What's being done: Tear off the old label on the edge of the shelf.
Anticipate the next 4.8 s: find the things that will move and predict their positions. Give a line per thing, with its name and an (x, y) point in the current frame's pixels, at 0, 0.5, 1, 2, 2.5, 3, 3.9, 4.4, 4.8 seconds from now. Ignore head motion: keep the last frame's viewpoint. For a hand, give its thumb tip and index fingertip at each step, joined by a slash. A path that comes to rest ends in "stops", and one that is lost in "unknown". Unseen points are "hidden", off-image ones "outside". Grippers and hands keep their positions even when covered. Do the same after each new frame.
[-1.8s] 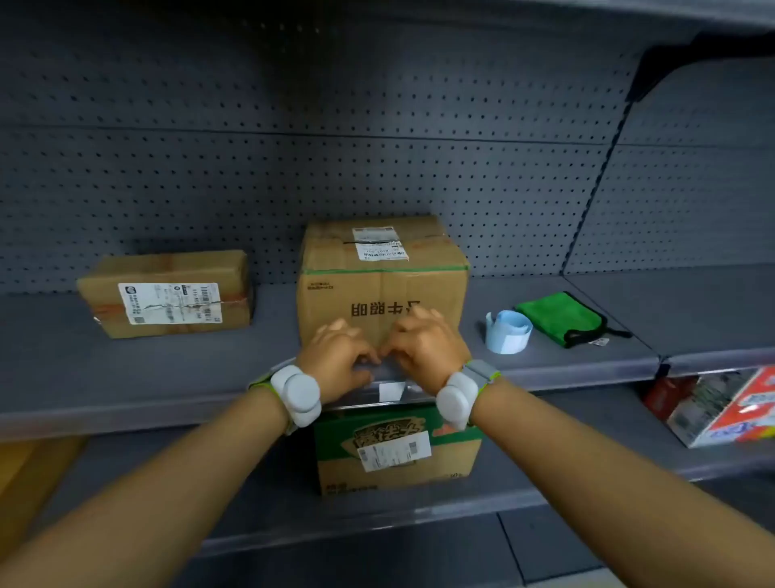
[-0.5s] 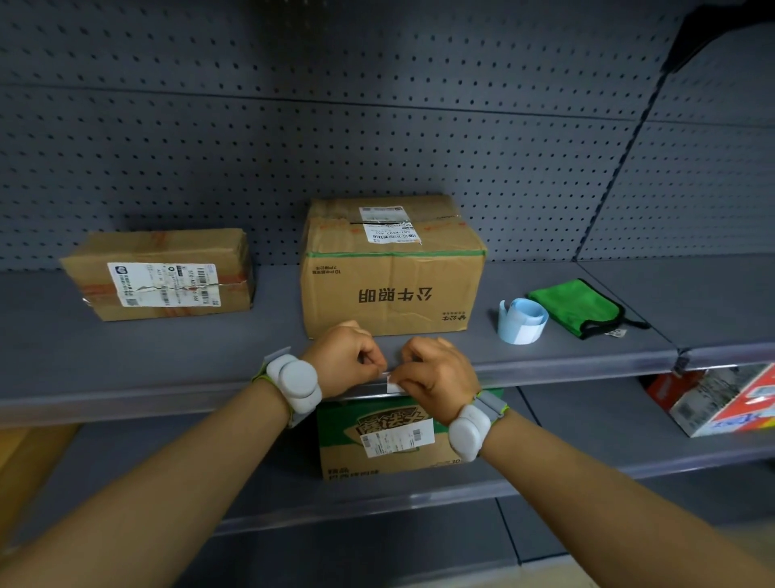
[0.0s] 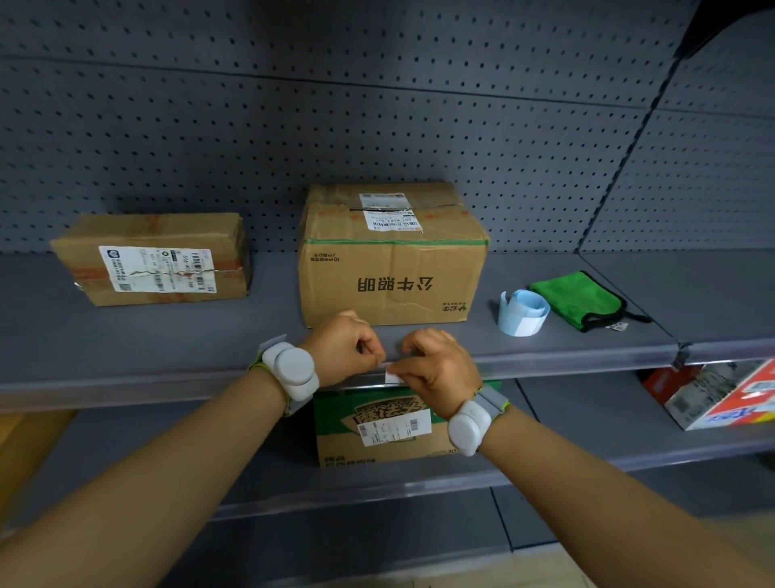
left hand: (379, 361)/(383, 361) (380, 361)/(382, 360) (380, 360)/(380, 360) (380, 360)/(380, 360) (379, 360)/(381, 360) (380, 360)/(381, 361) (393, 374)/(387, 367) (385, 363)/(381, 373) (384, 364)/(383, 372)
right hand: (393, 365)/(392, 366) (395, 366)/(393, 364) (400, 364)/(396, 366) (390, 358)/(395, 361) (389, 356)/(399, 359) (387, 359)/(394, 362) (414, 366)/(417, 357) (425, 368)/(416, 360) (437, 366)/(416, 362)

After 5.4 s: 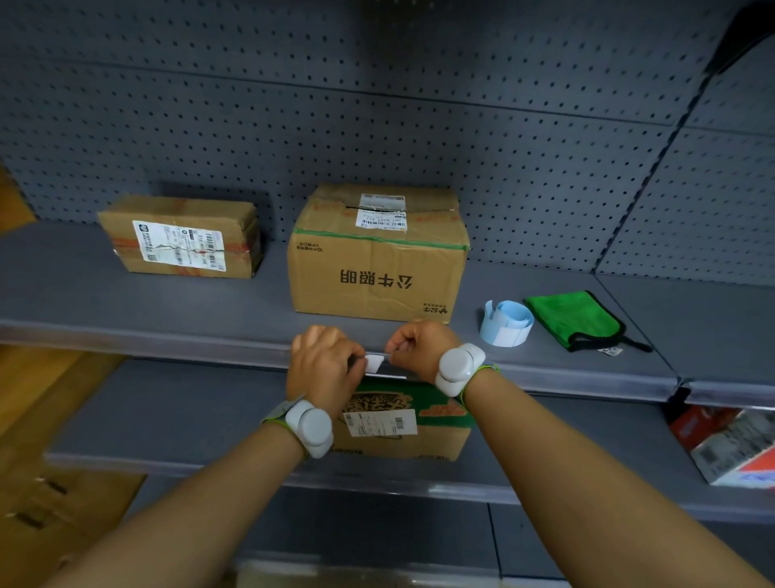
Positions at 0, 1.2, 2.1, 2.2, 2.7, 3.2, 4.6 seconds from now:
left hand: (362, 359)/(356, 358) (365, 352)/(360, 361) (374, 354)/(367, 359) (373, 353)/(367, 359) (376, 361)/(367, 358) (375, 361)/(364, 366) (378, 363)/(372, 362)

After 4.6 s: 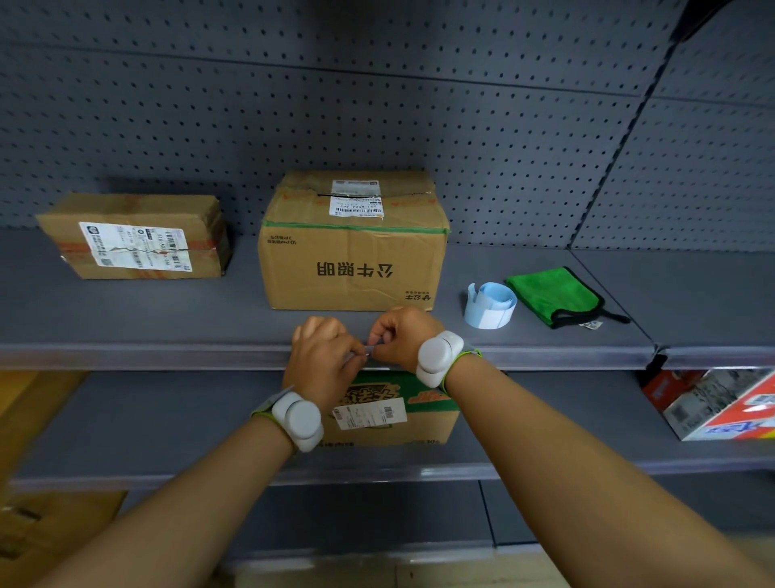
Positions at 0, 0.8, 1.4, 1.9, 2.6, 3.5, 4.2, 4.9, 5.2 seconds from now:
left hand: (363, 356)/(357, 356) (354, 360)/(349, 347) (353, 354)/(350, 359) (357, 360)/(350, 352) (356, 359)/(351, 365) (353, 360)/(347, 363) (348, 359)/(345, 361) stops
right hand: (374, 351)/(371, 345) (374, 349)/(370, 346) (373, 347)/(372, 348) (371, 348)/(373, 347) (373, 353)/(369, 347) (371, 347)/(372, 348) (367, 349)/(373, 348) (350, 346)/(376, 346) (353, 346)/(376, 346)

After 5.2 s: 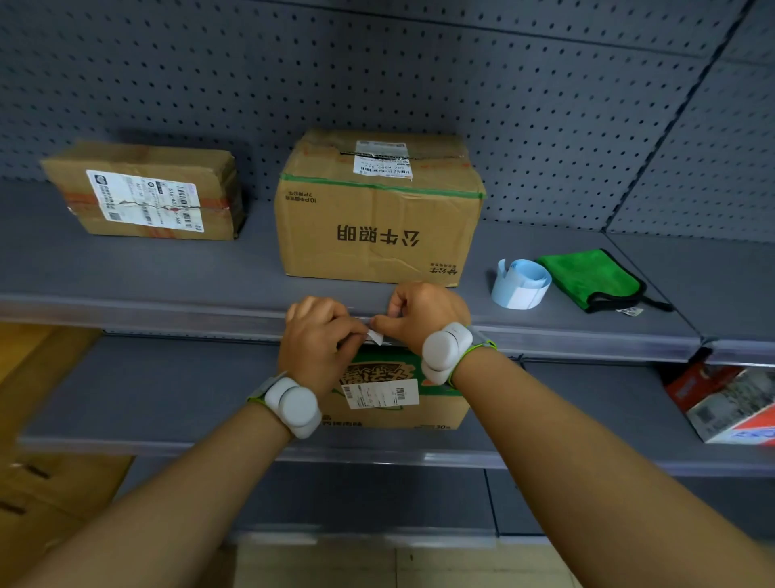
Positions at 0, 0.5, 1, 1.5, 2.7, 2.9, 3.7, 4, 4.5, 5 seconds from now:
left hand: (363, 330)/(362, 330) (363, 337)/(358, 342) (374, 336)/(375, 336) (363, 342)/(361, 340) (365, 339)/(363, 349) (371, 332)/(369, 343) (355, 338)/(355, 350) (366, 323)/(361, 349) (360, 334)/(353, 361) (360, 339)/(356, 367)
right hand: (372, 318)/(396, 320) (372, 319)/(395, 321) (395, 326)/(391, 319) (394, 327)/(391, 321) (394, 326)/(393, 322) (385, 326)/(393, 321) (385, 324)/(393, 322) (384, 323)/(393, 321) stops

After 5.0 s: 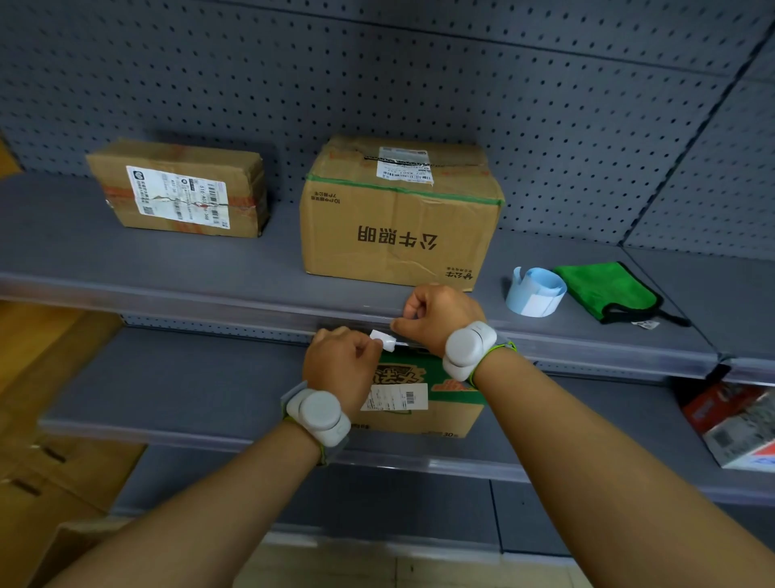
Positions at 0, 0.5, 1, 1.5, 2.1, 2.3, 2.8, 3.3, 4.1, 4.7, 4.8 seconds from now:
left hand: (375, 338)/(370, 365) (370, 333)/(372, 349) (377, 336)/(381, 351) (374, 332)/(371, 352) (380, 335)/(388, 338) (377, 333)/(384, 353) (380, 338)/(384, 358) (384, 339)/(388, 352) (380, 340)/(369, 346) (374, 331)/(380, 334) (358, 328)/(380, 332)
right hand: (393, 321)/(410, 321) (390, 322)/(411, 322) (388, 324)/(399, 313) (379, 322)/(379, 318) (380, 320)/(379, 318) (380, 321)/(379, 318) (378, 323)/(378, 318) (378, 322)/(379, 317) (393, 300)/(391, 296) (380, 349)/(378, 357) (376, 347)/(378, 358)

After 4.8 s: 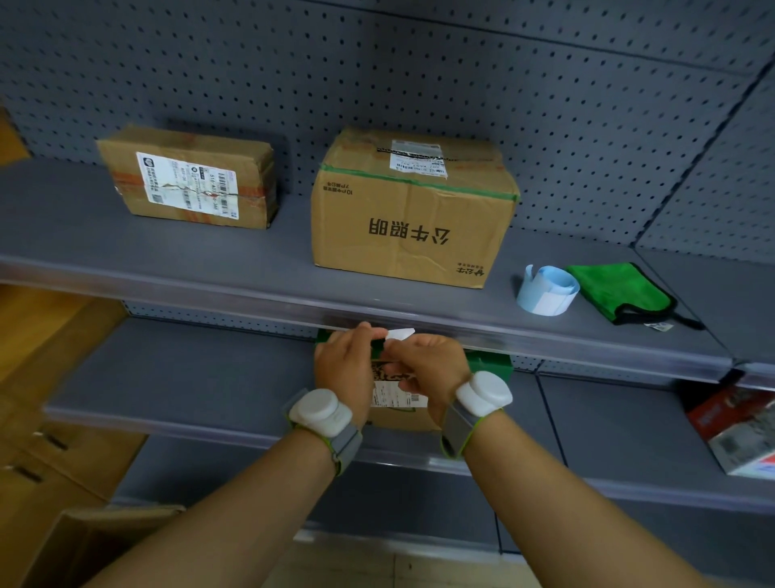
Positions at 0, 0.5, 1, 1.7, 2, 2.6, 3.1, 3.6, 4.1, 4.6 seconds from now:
small white label: (400, 335) (398, 335) (399, 336) (400, 336) (400, 337) (400, 342) (400, 345) (401, 347) (405, 353) (408, 354)
left hand: (367, 322)/(389, 327) (377, 320)/(387, 295) (377, 318)/(393, 296) (390, 322)/(390, 304) (391, 322)/(386, 307) (392, 320)/(389, 307) (393, 321)/(388, 307) (391, 320)/(388, 307) (393, 320)/(388, 306) (402, 330)/(387, 308)
right hand: (385, 341)/(387, 352) (394, 348)/(392, 357) (397, 353)/(395, 362) (396, 353)/(393, 354) (405, 342)/(403, 348) (405, 351)/(406, 355) (407, 355)/(407, 358) (407, 356)/(407, 359) (411, 362)/(413, 365) (413, 363)/(416, 366)

